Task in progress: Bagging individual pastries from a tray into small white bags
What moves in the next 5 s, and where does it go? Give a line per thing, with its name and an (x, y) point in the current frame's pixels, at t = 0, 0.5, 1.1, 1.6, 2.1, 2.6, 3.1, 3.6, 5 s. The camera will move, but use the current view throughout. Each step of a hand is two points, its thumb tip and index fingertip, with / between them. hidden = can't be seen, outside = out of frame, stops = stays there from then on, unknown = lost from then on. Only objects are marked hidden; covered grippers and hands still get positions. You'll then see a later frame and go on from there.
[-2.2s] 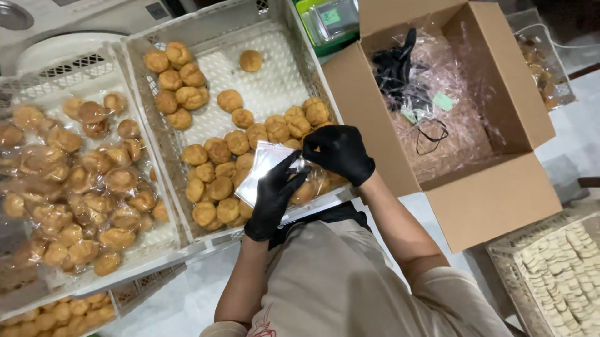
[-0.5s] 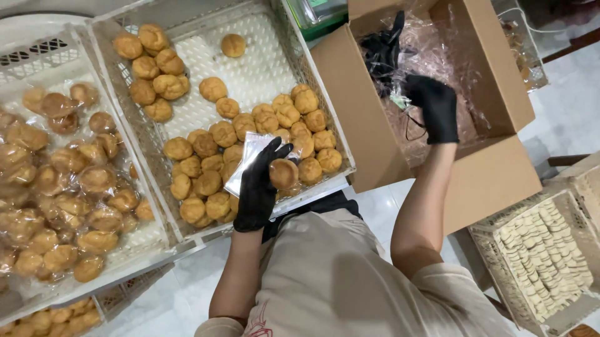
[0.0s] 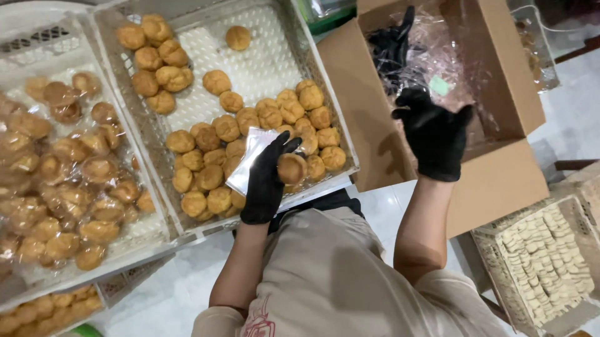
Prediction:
round golden pastry in a clear bag: (292, 168) (285, 173) (284, 190) hidden hidden hidden hidden hidden hidden
round golden pastry: (238, 37) (238, 37) (238, 37) (238, 37) (230, 47) (281, 125) (293, 121) (274, 151) (279, 187)
small clear plastic bag: hidden hidden hidden hidden (254, 150) (249, 150) (259, 151) (269, 164) (282, 183)
left hand: (291, 164)/(288, 133) (284, 172)/(281, 149) (272, 192)/(262, 160) (260, 148)/(236, 137) (245, 146)/(244, 134) (232, 143)/(221, 135) (247, 146)/(236, 142) (276, 164)/(258, 146) (284, 168)/(287, 144)
right hand: (422, 116)/(407, 111) (294, 159)/(291, 137) (295, 159)/(282, 156) (236, 46)/(239, 22) (226, 61)/(229, 30) (281, 132)/(275, 106) (294, 124)/(297, 98) (283, 150)/(280, 130) (443, 105)/(439, 111)

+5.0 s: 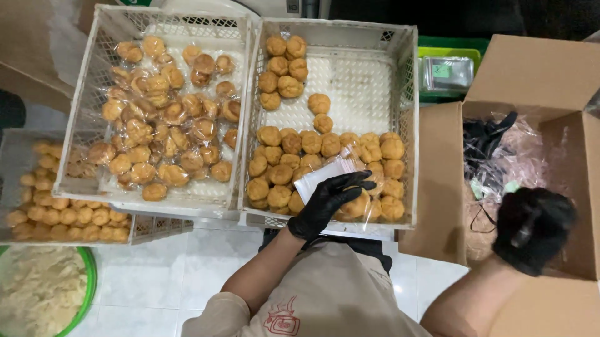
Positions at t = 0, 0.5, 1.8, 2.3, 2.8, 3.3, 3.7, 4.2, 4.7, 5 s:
round golden pastry: (353, 205) (356, 192) (181, 113) hidden hidden hidden hidden hidden hidden hidden
round golden pastry: (322, 123) (322, 123) (322, 123) (316, 122) (365, 131) (374, 167) (363, 172) (353, 182) (348, 205) (356, 213)
small clear plastic bag: (357, 202) (357, 187) (181, 113) hidden hidden hidden hidden hidden hidden hidden
small clear plastic bag: hidden hidden hidden (332, 185) (337, 171) (345, 165) (354, 179) (352, 185) (350, 197) (363, 208)
left hand: (359, 192)/(369, 174) (352, 195)/(366, 170) (250, 142)/(265, 116) (331, 169)/(321, 158) (333, 160)/(332, 153) (337, 161)/(334, 150) (352, 179)/(358, 165) (359, 191)/(356, 171) (358, 190)/(357, 172) (366, 206)/(371, 184)
right hand: (520, 206)/(515, 209) (446, 191)/(459, 172) (372, 135)/(366, 130) (315, 128)/(321, 114) (366, 131)/(373, 111) (380, 166)/(382, 151) (366, 164)/(378, 158) (366, 188)/(365, 178) (358, 175)/(363, 166) (379, 173)/(389, 171)

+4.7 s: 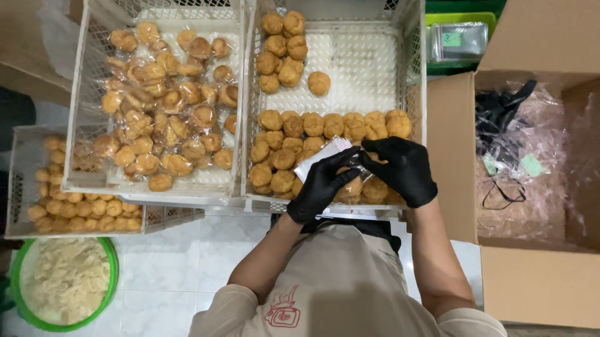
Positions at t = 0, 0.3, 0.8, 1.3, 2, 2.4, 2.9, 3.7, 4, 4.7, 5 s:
round golden pastry: (350, 187) (359, 196) (367, 190) (354, 182) (355, 172) (339, 184) hidden hidden hidden hidden hidden
round golden pastry: (319, 83) (319, 83) (319, 83) (319, 83) (319, 83) (319, 83) (311, 86) (347, 144) (353, 132) (349, 156) (352, 135)
small clear plastic bag: (352, 180) (365, 190) (368, 188) (358, 178) (356, 168) (337, 186) hidden hidden hidden hidden hidden
small clear plastic bag: hidden hidden hidden hidden hidden hidden (335, 168) (323, 158) (337, 159) (334, 161) (341, 159)
left hand: (360, 172)/(358, 153) (369, 188)/(373, 165) (376, 178)/(379, 159) (357, 174)/(360, 148) (354, 166)/(356, 147) (328, 186)/(330, 156) (334, 162)/(323, 141) (311, 137)/(308, 129) (340, 152)/(334, 139) (327, 156)/(320, 136) (331, 152)/(324, 136)
right hand: (360, 156)/(364, 146) (382, 153)/(392, 150) (379, 157)/(385, 161) (504, 149)/(512, 140) (370, 169)/(374, 152) (363, 167)/(357, 164) (310, 95)/(316, 77) (339, 151)/(345, 129) (346, 128)/(369, 119) (354, 151)/(357, 138) (355, 134)/(368, 125)

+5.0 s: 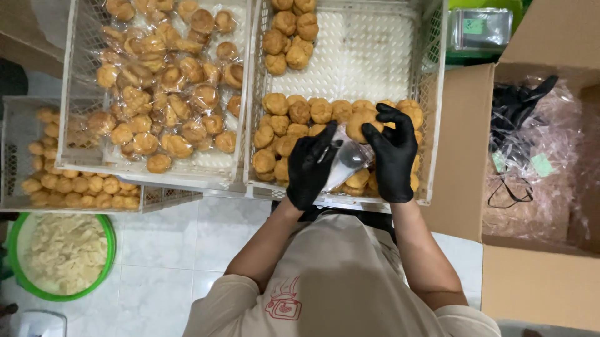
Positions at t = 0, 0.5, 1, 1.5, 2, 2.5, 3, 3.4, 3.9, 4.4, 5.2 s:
round golden pastry: (363, 125) (353, 138) (344, 152) (352, 176) (379, 190) (377, 183) (370, 170) (353, 174) (306, 144) hidden hidden
round golden pastry: (299, 53) (299, 53) (299, 53) (299, 53) (299, 53) (299, 53) (299, 53) (299, 53) (299, 53) (299, 53) (337, 119)
small clear plastic bag: (349, 150) (351, 154) (344, 160) (354, 169) (383, 185) (382, 178) (372, 165) (354, 171) (304, 144) hidden hidden
small clear plastic bag: hidden hidden hidden hidden hidden hidden hidden hidden hidden (338, 155) (309, 147)
left hand: (338, 141)/(333, 124) (349, 146)/(349, 132) (358, 163)/(346, 135) (356, 159)/(351, 133) (379, 176)/(381, 153) (380, 172)/(384, 145) (370, 158)/(378, 138) (347, 162)/(351, 145) (237, 108)/(259, 96) (331, 147)/(321, 134) (296, 138)/(290, 132)
right hand: (366, 124)/(380, 115) (358, 132)/(371, 129) (359, 152)/(359, 143) (362, 148)/(365, 139) (391, 160)/(403, 157) (513, 170)/(524, 163) (408, 183)/(418, 167) (370, 170)/(374, 148) (383, 158)/(371, 146) (316, 71)/(317, 61) (327, 113)/(340, 93)

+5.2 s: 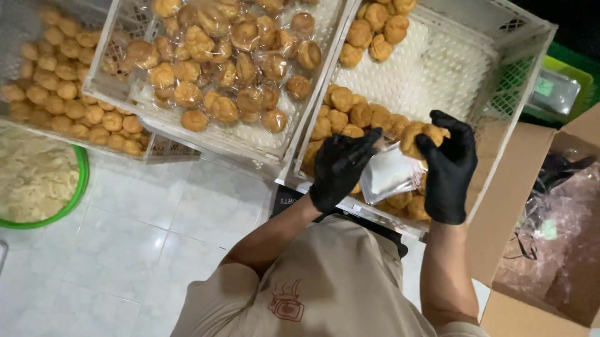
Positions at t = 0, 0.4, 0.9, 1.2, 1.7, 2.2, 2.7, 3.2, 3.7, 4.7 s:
round golden pastry: (420, 139) (398, 160) (386, 174) (406, 191) (400, 199) (403, 196) (414, 191) (410, 185) (420, 203) (418, 171)
small clear plastic bag: (392, 162) (383, 178) (380, 192) (396, 209) (395, 213) (404, 205) (417, 197) (417, 186) (434, 197) (426, 170)
left hand: (378, 147)/(379, 141) (371, 168)/(373, 161) (386, 193)/(382, 176) (401, 213)/(397, 192) (413, 224)/(409, 192) (419, 210)/(418, 182) (430, 205)/(433, 174) (435, 190)/(437, 160) (448, 199)/(454, 175) (423, 164)/(436, 143)
right hand: (420, 133)/(443, 118) (417, 147)/(423, 144) (389, 191)/(399, 165) (406, 202)/(421, 184) (412, 214)/(414, 201) (419, 208)/(420, 191) (445, 196)/(439, 194) (439, 191)/(436, 183) (456, 169)/(469, 171) (554, 229)/(571, 220)

